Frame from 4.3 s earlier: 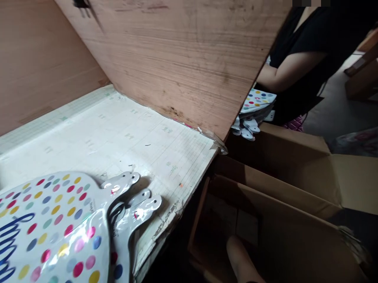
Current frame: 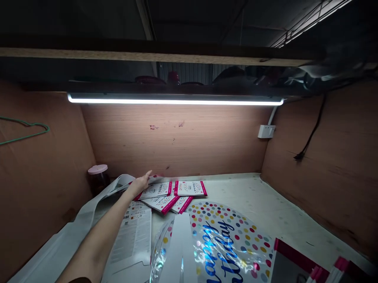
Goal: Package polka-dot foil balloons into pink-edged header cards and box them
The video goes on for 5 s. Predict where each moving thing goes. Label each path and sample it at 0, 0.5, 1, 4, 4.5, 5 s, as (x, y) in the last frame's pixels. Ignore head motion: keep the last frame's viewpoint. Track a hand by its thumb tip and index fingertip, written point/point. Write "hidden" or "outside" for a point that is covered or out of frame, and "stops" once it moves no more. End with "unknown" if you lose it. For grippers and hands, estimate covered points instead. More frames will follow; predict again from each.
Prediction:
small bunch of pink-edged balloon packets: (154, 181) (221, 255) outside hidden hidden hidden
left hand: (147, 182)/(151, 171) outside outside unknown

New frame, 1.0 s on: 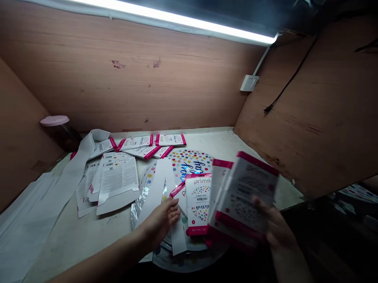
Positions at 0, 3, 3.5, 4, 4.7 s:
third stack of pink-edged balloon packets: (103, 147) hidden hidden (100, 148) (118, 140)

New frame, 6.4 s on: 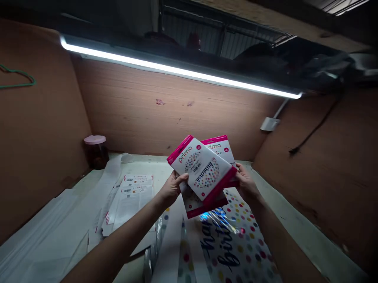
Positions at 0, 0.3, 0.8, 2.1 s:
third stack of pink-edged balloon packets: (202, 171) (259, 232) (280, 267) (283, 277)
left hand: (189, 173)/(185, 165) (238, 233)/(232, 207) (272, 282)/(252, 231) outside/(246, 228)
right hand: (232, 168)/(231, 164) (286, 248)/(277, 235) outside/(294, 258) (283, 281)/(272, 261)

